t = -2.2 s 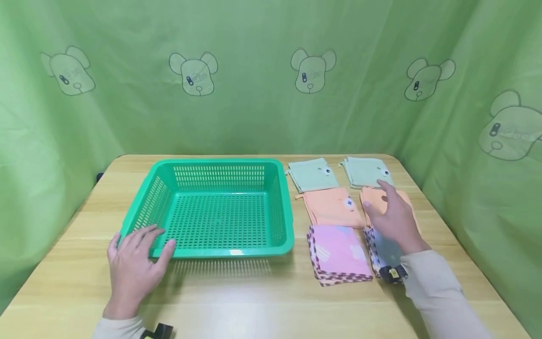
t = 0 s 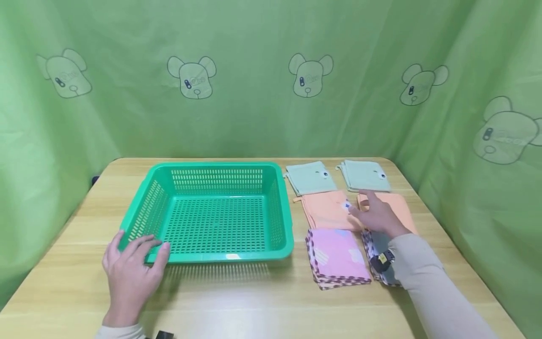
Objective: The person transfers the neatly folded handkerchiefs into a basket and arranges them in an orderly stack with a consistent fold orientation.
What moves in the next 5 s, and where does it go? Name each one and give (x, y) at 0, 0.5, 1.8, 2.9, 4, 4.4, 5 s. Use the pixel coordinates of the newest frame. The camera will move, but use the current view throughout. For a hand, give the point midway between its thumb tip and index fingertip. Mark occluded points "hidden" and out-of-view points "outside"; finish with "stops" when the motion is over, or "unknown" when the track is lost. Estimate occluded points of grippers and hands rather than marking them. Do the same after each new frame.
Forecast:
folded orange bear handkerchief: (330, 211) (330, 211) (330, 211) (329, 209) (330, 205) (332, 203) (333, 200)
right hand: (366, 198) (363, 201) (363, 206) (356, 200) (357, 190) (356, 186) (354, 182)

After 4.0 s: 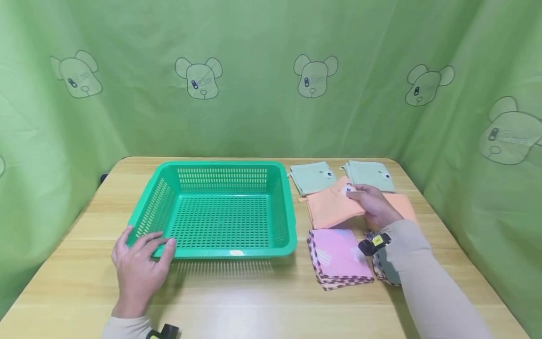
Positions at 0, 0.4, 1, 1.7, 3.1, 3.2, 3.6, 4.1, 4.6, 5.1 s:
folded orange bear handkerchief: (334, 205) (335, 203) (336, 200) (332, 195) (326, 182) (325, 181) (323, 178) (319, 175) (315, 171) (312, 167)
right hand: (361, 190) (360, 187) (358, 182) (355, 176) (350, 163) (349, 162) (346, 158) (342, 154) (338, 149) (335, 146)

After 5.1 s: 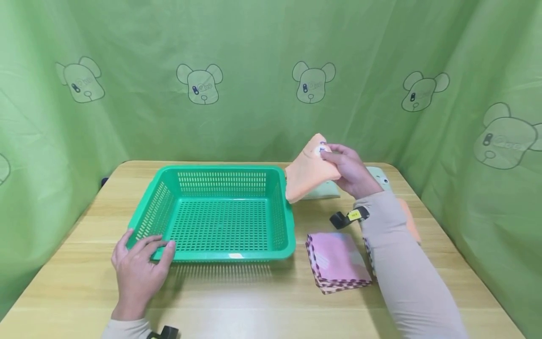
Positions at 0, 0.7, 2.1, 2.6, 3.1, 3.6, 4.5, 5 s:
folded orange bear handkerchief: (310, 170) (300, 170) (282, 170) (275, 173) (269, 179) (264, 183) (251, 189) (245, 191)
right hand: (333, 150) (322, 150) (304, 149) (297, 152) (289, 157) (285, 163) (272, 167) (265, 170)

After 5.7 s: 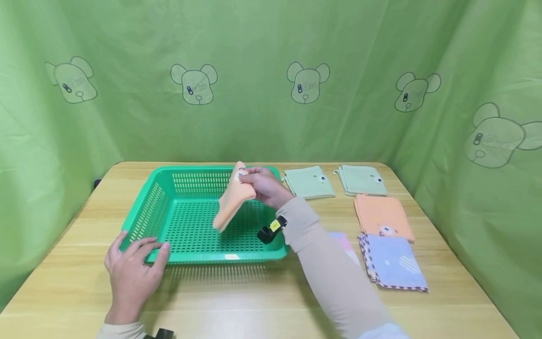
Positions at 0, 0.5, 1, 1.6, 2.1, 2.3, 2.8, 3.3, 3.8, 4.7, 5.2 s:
folded orange bear handkerchief: (233, 197) (228, 198) (224, 201) (219, 208) (221, 216) (221, 217) (223, 218) (225, 219) (227, 222) stops
right hand: (254, 175) (248, 177) (243, 182) (241, 192) (245, 201) (247, 202) (248, 203) (250, 200) (256, 203) (256, 203) (256, 198)

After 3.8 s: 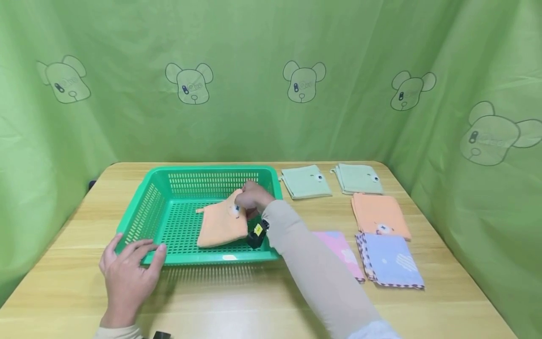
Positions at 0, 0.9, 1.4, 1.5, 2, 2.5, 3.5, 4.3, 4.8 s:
right hand: (253, 203) (253, 203) (253, 198) (253, 196) (256, 192) (254, 194) (245, 179) (264, 164) (273, 159)

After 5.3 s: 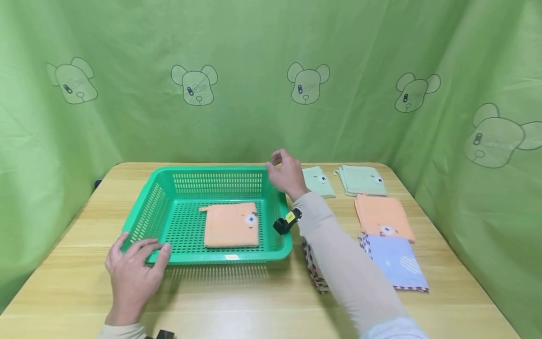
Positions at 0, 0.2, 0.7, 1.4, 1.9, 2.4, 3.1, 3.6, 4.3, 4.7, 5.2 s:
right hand: (282, 160) (283, 159) (291, 159) (306, 161) (317, 165) (326, 171) (340, 178) (342, 180) (337, 185) (337, 189) (338, 190)

